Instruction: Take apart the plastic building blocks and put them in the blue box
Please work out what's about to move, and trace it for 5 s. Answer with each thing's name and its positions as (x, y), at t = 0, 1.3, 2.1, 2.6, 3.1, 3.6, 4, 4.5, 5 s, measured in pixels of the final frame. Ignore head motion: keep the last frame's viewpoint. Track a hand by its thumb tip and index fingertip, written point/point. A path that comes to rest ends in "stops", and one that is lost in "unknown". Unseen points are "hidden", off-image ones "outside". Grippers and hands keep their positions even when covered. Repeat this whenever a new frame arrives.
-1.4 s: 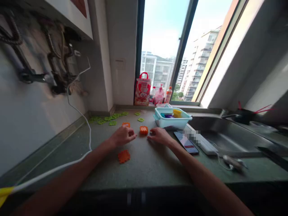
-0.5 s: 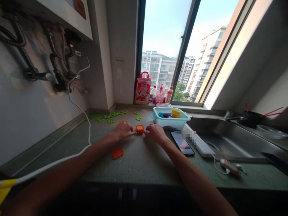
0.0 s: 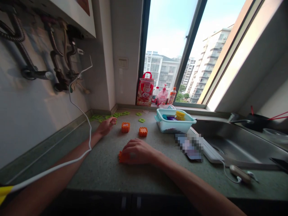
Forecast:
stack of orange blocks: (143, 131) (143, 131) (141, 129) (145, 122) (166, 114) hidden hidden hidden hidden
stack of orange blocks: (126, 127) (132, 131) (132, 131) (132, 131) (132, 131) (132, 131) (132, 131) (152, 120) (169, 110)
left hand: (116, 120)/(117, 120) (130, 137)/(130, 121) (128, 138)/(129, 121) (128, 138)/(129, 121) (127, 138)/(129, 121) (128, 138)/(129, 121) (126, 133)/(127, 119) (111, 116)/(116, 114) (114, 117)/(119, 115)
right hand: (125, 160)/(123, 155) (147, 135)/(145, 123) (144, 136)/(146, 137) (147, 128)/(145, 126) (167, 120)/(168, 117) unknown

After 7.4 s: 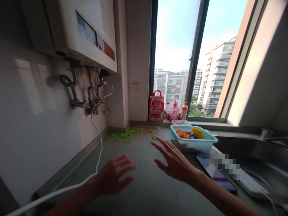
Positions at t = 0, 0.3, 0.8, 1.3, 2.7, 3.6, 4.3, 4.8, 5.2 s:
bunch of green blocks: (125, 134) (125, 134) (126, 128) (122, 128) (166, 154) (163, 156) (160, 157) (162, 156) (163, 155)
left hand: (130, 164)/(133, 155) (123, 137)/(118, 132) (127, 140)/(124, 133) (130, 138)/(128, 133) (140, 156)/(141, 147) (145, 158)/(148, 151) (145, 149)/(144, 145) (146, 152)/(143, 147) (145, 154)/(145, 144)
right hand: (159, 160)/(154, 144) (150, 145)/(152, 134) (142, 131)/(146, 127) (129, 134)/(130, 131) (170, 152)/(166, 149) (165, 156)/(164, 153) (161, 151)/(159, 146) (157, 154)/(155, 151) (161, 154)/(158, 150)

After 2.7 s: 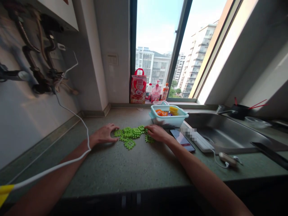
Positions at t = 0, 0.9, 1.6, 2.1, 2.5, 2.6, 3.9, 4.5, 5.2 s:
bunch of green blocks: (132, 133) (129, 135) (127, 136) (129, 136) (128, 135) (128, 135) (126, 137) (129, 134) (141, 133)
left hand: (117, 138)/(120, 130) (123, 139)/(126, 132) (123, 131)/(123, 127) (124, 134)/(122, 129) (123, 135)/(124, 126) (123, 136)/(124, 127) (123, 138)/(126, 131) (120, 134)/(123, 126) (123, 135)/(127, 129)
right hand: (148, 131)/(144, 128) (143, 135)/(142, 132) (139, 131)/(138, 126) (136, 134)/(134, 131) (139, 133)/(136, 130) (139, 135)/(137, 131) (133, 139)/(133, 133) (136, 135)/(135, 130) (145, 134)/(145, 130)

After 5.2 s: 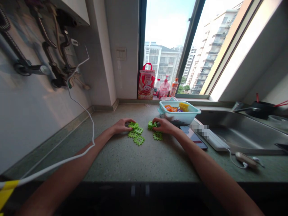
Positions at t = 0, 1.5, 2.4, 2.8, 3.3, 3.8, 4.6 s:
bunch of green blocks: (153, 125) (141, 128) (149, 118) (147, 127) (146, 129) (147, 128) (180, 108)
left hand: (132, 129)/(135, 124) (134, 129)/(135, 125) (134, 132)/(136, 123) (135, 133)/(135, 125) (132, 133)/(135, 126) (134, 120)/(133, 119) (138, 131)/(139, 123)
right hand: (153, 129)/(153, 125) (142, 133)/(142, 127) (149, 123)/(152, 118) (150, 131)/(149, 124) (148, 135)/(146, 128) (150, 133)/(148, 126) (177, 108)/(181, 105)

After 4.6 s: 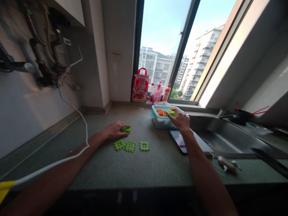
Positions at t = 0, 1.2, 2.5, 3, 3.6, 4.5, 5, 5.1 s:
three flat green blocks: (130, 146) (130, 146) (136, 136) (133, 139) (135, 137) (180, 110) hidden hidden
right hand: (168, 113)/(172, 111) (141, 146)/(139, 139) (138, 139)/(137, 134) (136, 143)/(132, 138) (139, 141)/(134, 135) (179, 112)/(182, 110) (178, 113)/(181, 114) (180, 112)/(182, 113)

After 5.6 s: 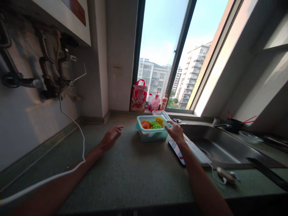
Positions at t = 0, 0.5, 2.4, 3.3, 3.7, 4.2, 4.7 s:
light blue plastic box: (153, 129) (119, 138) (120, 148) (120, 148) (120, 147) (150, 126) (169, 124)
clear lid with blue handle: (161, 115) (161, 115) (119, 136) (121, 137) (121, 138) (151, 117) (171, 118)
left hand: (121, 132)/(123, 127) (104, 127)/(108, 120) (107, 129)/(109, 123) (107, 130)/(111, 124) (104, 123)/(108, 118) (97, 129)/(102, 125) (113, 140)/(113, 141)
right hand: (167, 126)/(168, 122) (147, 124)/(148, 119) (135, 118)/(134, 116) (134, 137)/(132, 125) (133, 148)/(130, 137) (156, 126)/(154, 123) (163, 125)/(164, 118)

